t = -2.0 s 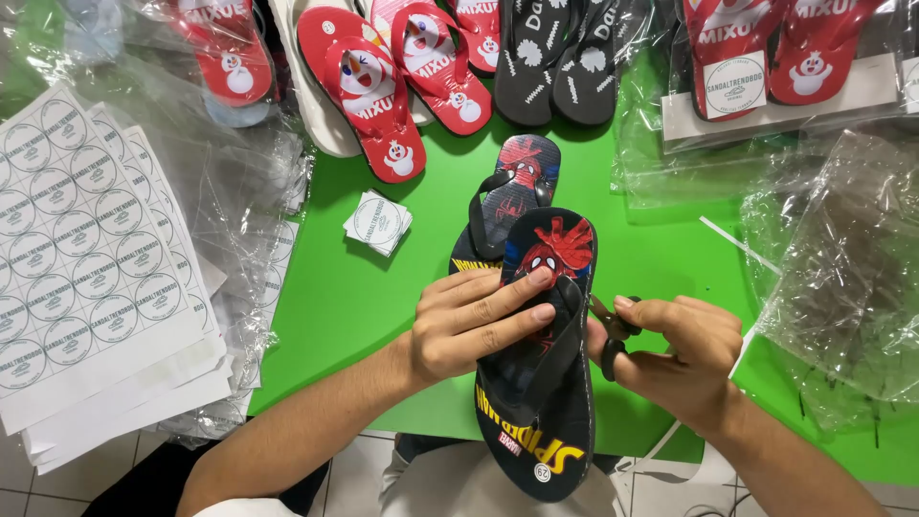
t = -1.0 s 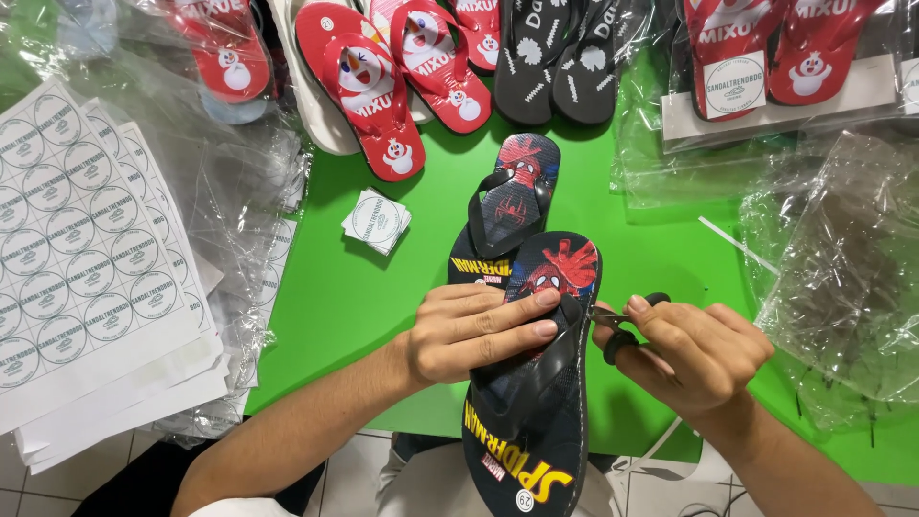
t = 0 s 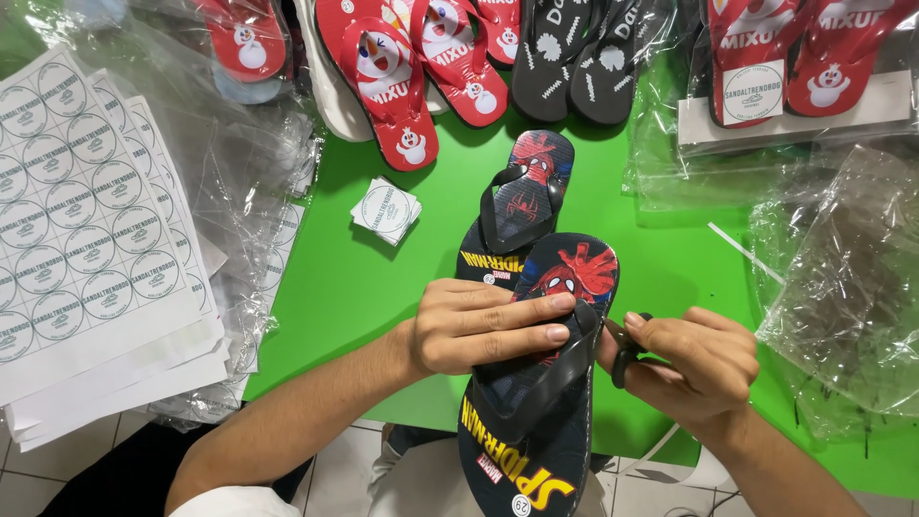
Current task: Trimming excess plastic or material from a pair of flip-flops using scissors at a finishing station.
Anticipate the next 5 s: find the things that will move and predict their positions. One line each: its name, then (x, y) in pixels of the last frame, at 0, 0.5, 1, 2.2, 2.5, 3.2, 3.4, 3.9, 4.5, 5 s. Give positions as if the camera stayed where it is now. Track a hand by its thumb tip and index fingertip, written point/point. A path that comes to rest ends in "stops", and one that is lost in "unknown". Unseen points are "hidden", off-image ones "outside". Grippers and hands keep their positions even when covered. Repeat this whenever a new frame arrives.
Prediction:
black Spider-Man flip-flop: (536, 382) (539, 381) (542, 382) (535, 380) (536, 378) (536, 379) (529, 376) (535, 374) (503, 346) (502, 314)
left hand: (546, 338)/(565, 326) (545, 335)/(567, 328) (552, 341)/(568, 326) (539, 336)/(560, 318) (543, 332)/(560, 316) (543, 336)/(562, 315) (536, 344)/(558, 314) (524, 344)/(557, 313) (514, 326)/(528, 300) (512, 327)/(517, 303)
right hand: (607, 330)/(630, 329) (607, 339)/(634, 317) (604, 335)/(633, 323) (614, 328)/(639, 321) (601, 328)/(636, 319) (609, 335)/(636, 320) (619, 329)/(637, 317) (608, 326)/(635, 314) (608, 326)/(638, 319) (593, 342)/(614, 323)

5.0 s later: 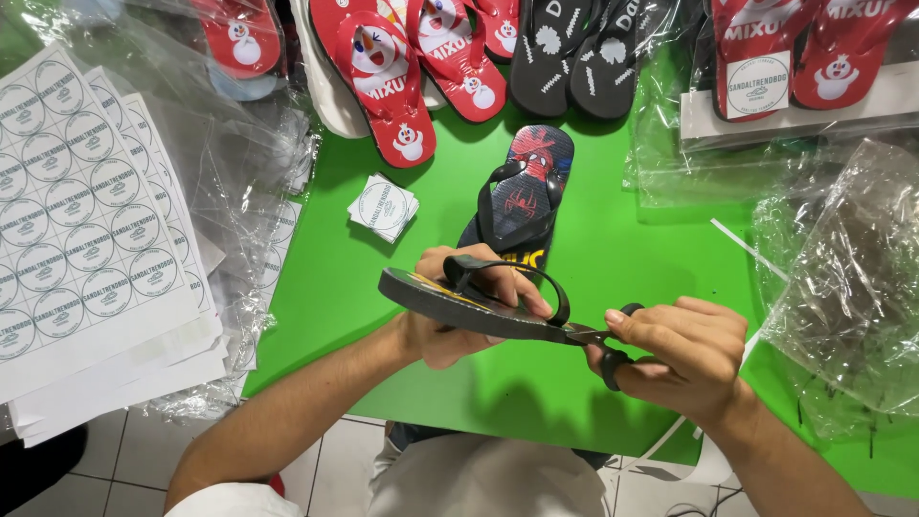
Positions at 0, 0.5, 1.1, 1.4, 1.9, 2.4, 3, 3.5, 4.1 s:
black Spider-Man flip-flop: (495, 313) (497, 289) (497, 273) stops
left hand: (505, 327)/(512, 302) (513, 311)/(538, 303) (513, 305)/(520, 293) (508, 303)/(522, 280) (515, 303)/(524, 291) (513, 302)/(521, 288) (509, 302)/(518, 283) (512, 301)/(521, 286) (509, 300)/(515, 294)

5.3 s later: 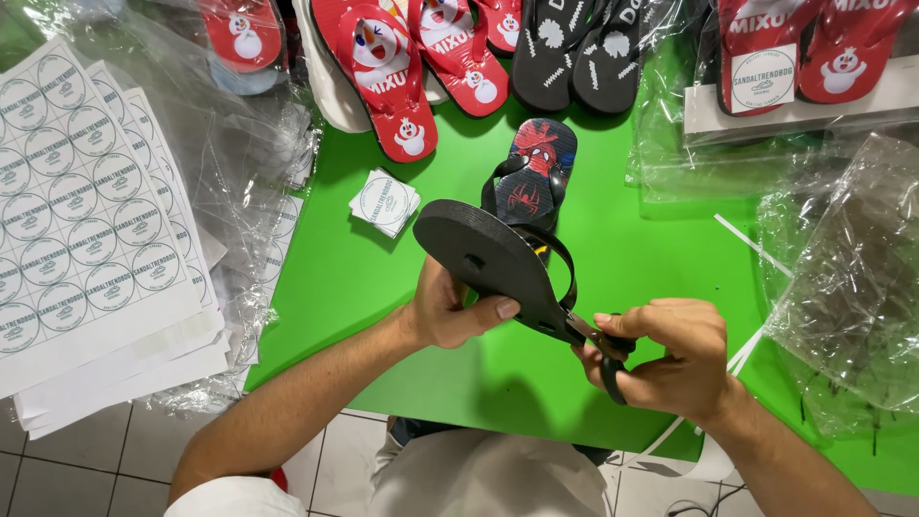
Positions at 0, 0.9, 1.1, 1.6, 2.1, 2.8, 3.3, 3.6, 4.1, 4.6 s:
left hand: (523, 290)/(523, 292) (511, 297)/(516, 295) (517, 290)/(521, 288) (519, 293)/(523, 273) (519, 296)/(526, 271) (518, 292)/(523, 284) (517, 292)/(525, 273) (516, 295)/(525, 267) (521, 298)/(523, 273) (516, 300)/(525, 275)

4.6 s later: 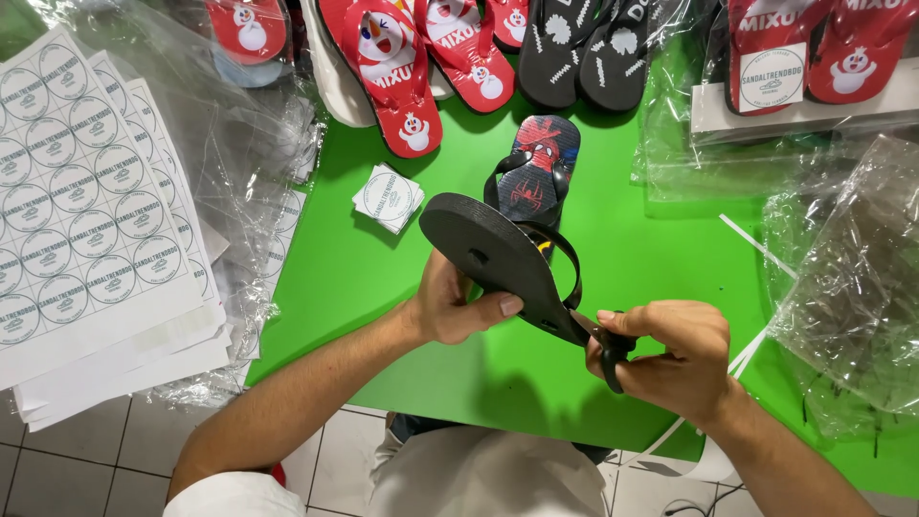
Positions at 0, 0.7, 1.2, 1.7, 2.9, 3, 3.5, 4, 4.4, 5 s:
black Spider-Man flip-flop: (507, 269) (510, 268) (509, 270) (512, 271) (513, 284) (512, 285) (510, 292) (512, 294) (511, 299) (527, 274)
left hand: (520, 298)/(529, 272) (528, 287)/(525, 275) (529, 290)/(525, 284) (531, 296)/(520, 291) (531, 313)/(513, 316) (531, 312)/(517, 310) (535, 320)/(534, 303) (535, 320)/(532, 298) (537, 326)/(528, 307) (543, 321)/(547, 274)
right hand: (593, 335)/(612, 327) (591, 330)/(602, 326) (587, 332)/(600, 326) (589, 332)/(604, 321) (589, 337)/(604, 325) (588, 336)/(605, 324) (596, 326)/(606, 326) (592, 332)/(605, 323) (592, 335)/(600, 323) (610, 327)/(630, 315)

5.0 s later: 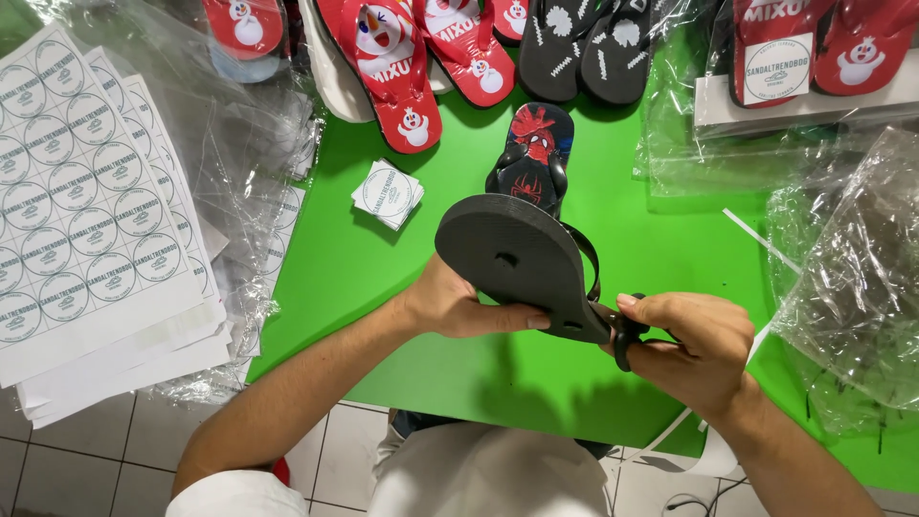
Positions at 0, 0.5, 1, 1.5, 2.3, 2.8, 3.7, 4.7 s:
black Spider-Man flip-flop: (528, 270) (530, 261) (528, 252) (536, 258) (532, 253) (532, 254) (525, 248) (555, 307)
black-handled scissors: (619, 323) (610, 325) (607, 332) (610, 330) (618, 331) (620, 332) (619, 335) (656, 289)
left hand: (544, 317)/(548, 270) (536, 304)/(556, 274) (536, 299)/(563, 261) (541, 301)/(566, 264) (547, 298)/(567, 274) (545, 291)/(556, 273) (542, 279)/(525, 244) (536, 308)/(518, 321)
right hand: (612, 324)/(632, 312) (595, 340)/(617, 310) (581, 348)/(611, 309) (576, 345)/(613, 307) (579, 354)/(624, 313) (583, 356)/(623, 311) (584, 348)/(629, 316) (612, 317)/(633, 275)

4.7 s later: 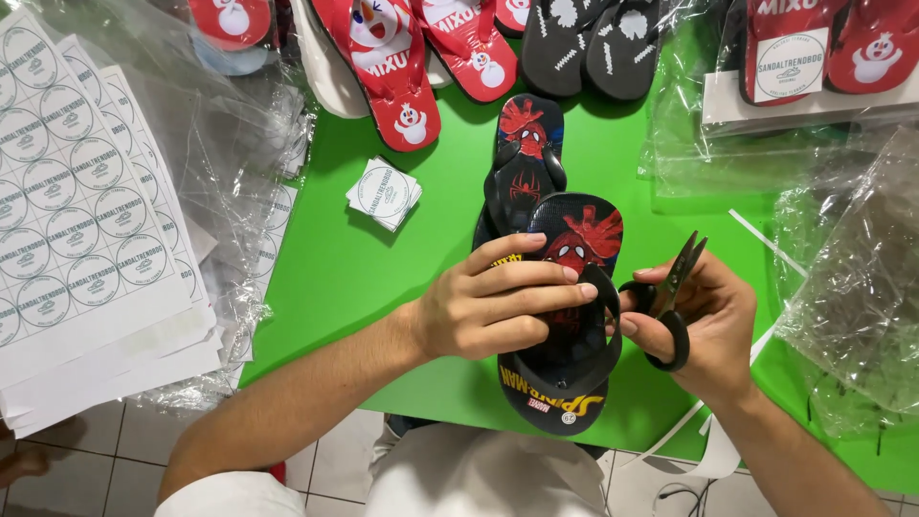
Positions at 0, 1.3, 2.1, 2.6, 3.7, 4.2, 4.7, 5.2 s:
black Spider-Man flip-flop: (563, 314) (565, 322) (560, 292) (574, 301) (616, 275) stops
black-handled scissors: (666, 296) (669, 298) (649, 293) (662, 288) (767, 225) (778, 230) (767, 228) (767, 226)
left hand: (546, 320)/(525, 331) (551, 289)/(540, 300) (524, 261)/(540, 258) (557, 280)/(515, 221) (534, 262)/(519, 263) (528, 247)/(512, 260) (541, 262)/(514, 235) (556, 285)/(530, 228)
right hand: (620, 324)/(643, 280) (619, 327)/(643, 287) (605, 321)/(627, 280) (617, 321)/(634, 276) (795, 249)/(719, 217) (784, 262)/(730, 216) (775, 247)/(719, 215) (766, 242)/(719, 213)

